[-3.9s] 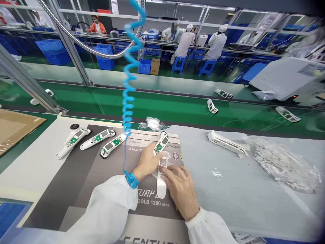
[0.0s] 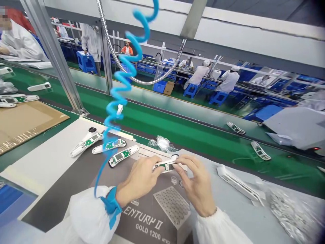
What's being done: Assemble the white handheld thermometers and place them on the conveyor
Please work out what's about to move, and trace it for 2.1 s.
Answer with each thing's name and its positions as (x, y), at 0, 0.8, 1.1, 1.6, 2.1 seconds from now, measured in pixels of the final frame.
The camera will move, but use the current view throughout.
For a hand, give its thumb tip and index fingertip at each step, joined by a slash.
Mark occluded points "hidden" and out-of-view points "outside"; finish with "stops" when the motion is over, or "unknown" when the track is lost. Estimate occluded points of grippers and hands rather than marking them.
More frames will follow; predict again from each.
white thermometer body with green circuit board: (165, 165) (140, 172) (141, 174) (142, 179) (158, 174)
white plastic thermometer cover: (239, 185) (239, 185) (239, 185) (240, 189) (191, 191)
left hand: (163, 167)/(165, 167) (144, 172)/(142, 174) (144, 175)/(142, 178) (146, 179)/(143, 185) (159, 175)/(160, 171)
right hand: (177, 162)/(175, 159) (190, 153)/(190, 153) (238, 188)/(234, 190) (229, 189)/(231, 186) (191, 177)/(190, 173)

